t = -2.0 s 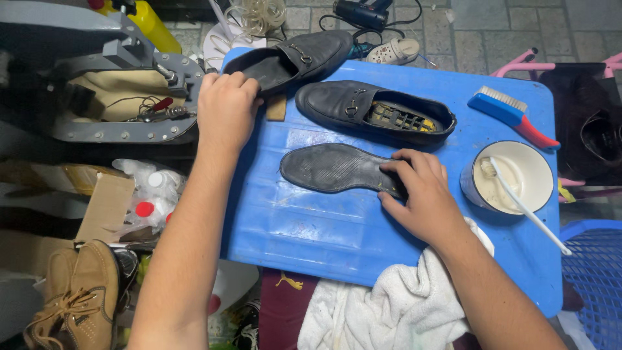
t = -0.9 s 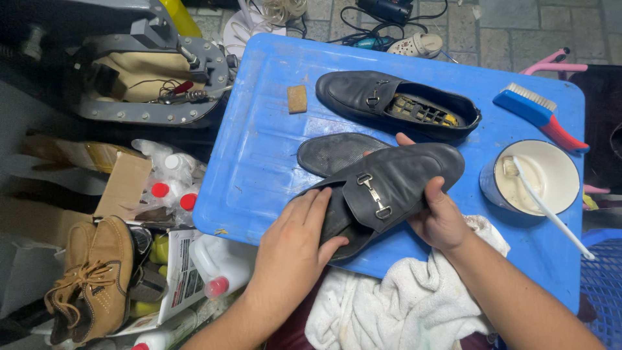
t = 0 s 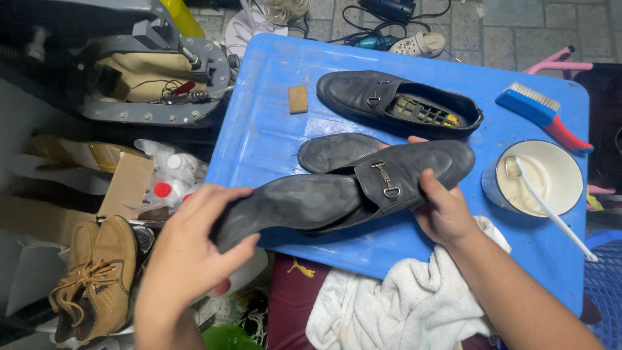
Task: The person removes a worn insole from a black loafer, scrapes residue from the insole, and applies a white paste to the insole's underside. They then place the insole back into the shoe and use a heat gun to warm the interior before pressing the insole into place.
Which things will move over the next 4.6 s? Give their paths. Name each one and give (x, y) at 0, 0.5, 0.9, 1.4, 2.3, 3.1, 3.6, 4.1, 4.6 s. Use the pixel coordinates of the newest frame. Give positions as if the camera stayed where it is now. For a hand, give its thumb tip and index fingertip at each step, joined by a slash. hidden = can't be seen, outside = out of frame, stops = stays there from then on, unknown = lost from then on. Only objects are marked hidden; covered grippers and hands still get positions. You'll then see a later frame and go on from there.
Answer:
black loafer with metal buckle: (387, 185) (392, 192) (396, 194) (398, 193) (395, 187) (395, 190) (396, 195) (307, 222) (191, 282)
black insole: (287, 206) (233, 157) (255, 147) (255, 156) stops
worn yellow shoe lining: hidden (348, 203) (352, 205) (354, 201) (354, 198) (352, 203) (352, 205) (256, 231) hidden
left hand: (252, 240)/(245, 191) (221, 189)/(198, 161) (274, 186)/(262, 188) (334, 209)/(330, 202) (329, 210)/(327, 202) (329, 210)/(321, 208) (265, 235)/(257, 228) (174, 273)/(188, 249) (115, 293)/(134, 250)
right hand: (427, 171)/(410, 138) (440, 173)/(419, 130) (447, 176)/(422, 130) (449, 173)/(423, 131) (445, 162)/(418, 134) (446, 164)/(418, 138) (442, 175)/(421, 137) (352, 229)/(347, 162) (231, 328)/(205, 265)

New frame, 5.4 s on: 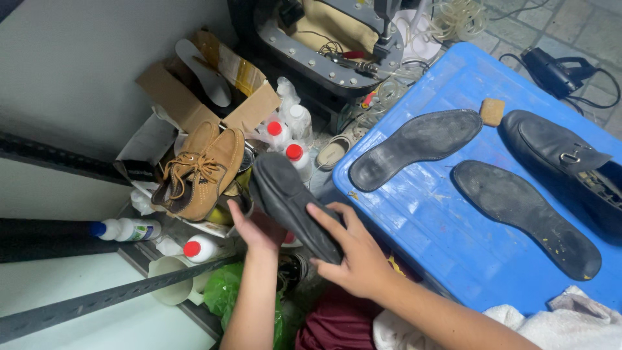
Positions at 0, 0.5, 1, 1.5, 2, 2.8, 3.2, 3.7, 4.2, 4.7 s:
black loafer with metal buckle: (294, 207) (315, 189) (291, 230) (293, 210) (314, 191) (333, 238) (375, 247) (370, 241) (371, 240) (436, 177)
worn yellow shoe lining: hidden hidden hidden hidden hidden (322, 214) (365, 226) (361, 220) (358, 222) (405, 185)
left hand: (226, 200)/(262, 176) (238, 199)/(268, 175) (244, 192)/(281, 172) (249, 191)/(272, 169) (251, 193)/(286, 172) (266, 187)/(280, 176) (281, 184)/(281, 175) (324, 210)/(319, 170) (316, 227)/(318, 172) (325, 217)/(341, 203)
right hand: (317, 267)/(313, 208) (319, 257)/(331, 202) (316, 287)/(298, 233) (324, 272)/(323, 208) (323, 263)/(328, 204) (397, 244)/(359, 215) (443, 254)/(402, 232) (419, 229)/(396, 219) (418, 245)/(405, 208) (501, 186)/(525, 153)

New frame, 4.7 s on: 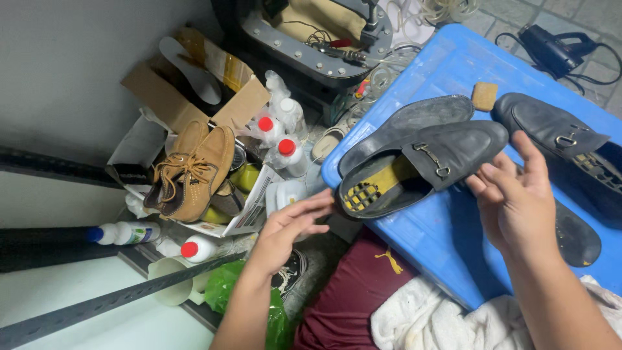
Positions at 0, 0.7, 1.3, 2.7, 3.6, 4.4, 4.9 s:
black loafer with metal buckle: (423, 165) (400, 167) (400, 167) (386, 185) (254, 165) (178, 178) (181, 175)
metal air blow gun with red trigger: (346, 54) (346, 54) (343, 53) (334, 72) (366, 89) (315, 155) (316, 154)
worn yellow shoe lining: (391, 177) (379, 175) (379, 175) (384, 182) (256, 198) (205, 189) (211, 188)
left hand: (309, 217)/(326, 201) (281, 110)/(286, 132) (344, 53)/(336, 61) (372, 180)/(358, 151) (231, 167)/(243, 154) (157, 207)/(165, 171) (153, 208)/(165, 165)
right hand: (489, 172)/(514, 134) (455, 168)/(454, 190) (451, 183)/(465, 171) (354, 111)/(350, 53) (374, 88)/(378, 67) (342, 147)/(337, 138) (341, 148)/(337, 140)

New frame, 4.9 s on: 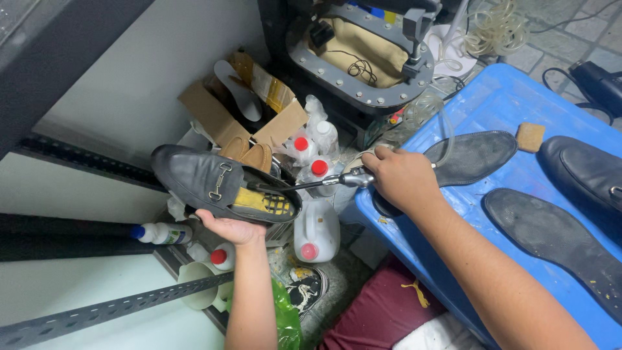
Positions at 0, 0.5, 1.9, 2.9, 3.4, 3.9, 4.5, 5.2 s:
black loafer with metal buckle: (224, 185) (214, 189) (226, 185) (263, 189) (426, 204) (556, 285) (553, 295) (565, 282)
metal air blow gun with red trigger: (354, 178) (351, 180) (345, 179) (468, 190) (479, 192) stops
worn yellow shoe lining: (249, 199) (240, 199) (249, 199) (266, 208) (403, 224) (525, 296) (524, 304) (562, 313)
left hand: (196, 213)/(210, 174) (182, 221)/(197, 173) (193, 209)/(217, 171) (234, 187)/(258, 175) (388, 197)/(405, 165) (544, 269)/(555, 244) (583, 290)/(593, 283) (555, 314)/(572, 285)
right hand: (376, 173)/(372, 164) (372, 175)/(369, 166) (366, 172)/(364, 165) (477, 173)/(436, 162) (511, 225)/(544, 164) outside outside outside

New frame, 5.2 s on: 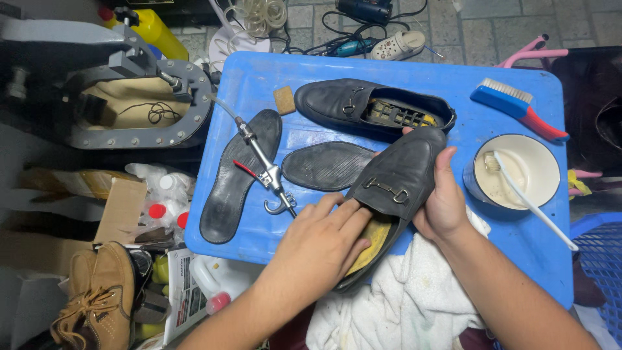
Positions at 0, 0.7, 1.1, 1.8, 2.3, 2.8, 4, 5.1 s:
black loafer with metal buckle: (389, 199) (387, 202) (388, 201) (317, 222) (231, 293) (192, 331) (197, 317) outside
worn yellow shoe lining: (369, 243) (360, 247) (350, 252) (260, 267) (173, 301) hidden hidden hidden
left hand: (366, 247)/(366, 214) (365, 249)/(361, 214) (346, 242)/(347, 228) (211, 258)/(226, 246) (142, 297)/(156, 282) (195, 325)/(200, 304) (160, 312)/(144, 311) outside/(122, 313)
right hand: (457, 146)/(405, 129) (455, 149)/(405, 129) (460, 149)/(407, 129) (370, 193)/(346, 156) (245, 265)/(230, 269) outside (224, 309)/(204, 296) outside

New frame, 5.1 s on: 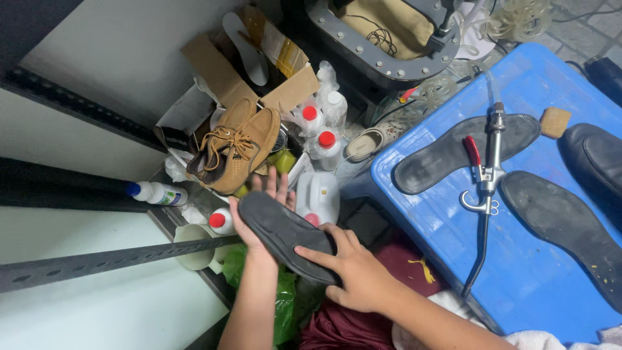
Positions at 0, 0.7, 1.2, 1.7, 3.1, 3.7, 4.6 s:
black loafer with metal buckle: (287, 236) (296, 215) (329, 226) (335, 236) (365, 214) (330, 253) (338, 243)
left hand: (228, 198)/(257, 172) (250, 185)/(272, 173) (254, 189)/(248, 178) (318, 212)/(318, 201) (323, 233)/(337, 198) (326, 219)/(325, 223) (345, 214)/(344, 203)
right hand: (333, 284)/(303, 238) (319, 258)/(316, 209) (368, 229)/(342, 232) (368, 237)/(341, 208) (360, 215)/(380, 192) (368, 214)/(376, 182) (357, 218)/(369, 183)

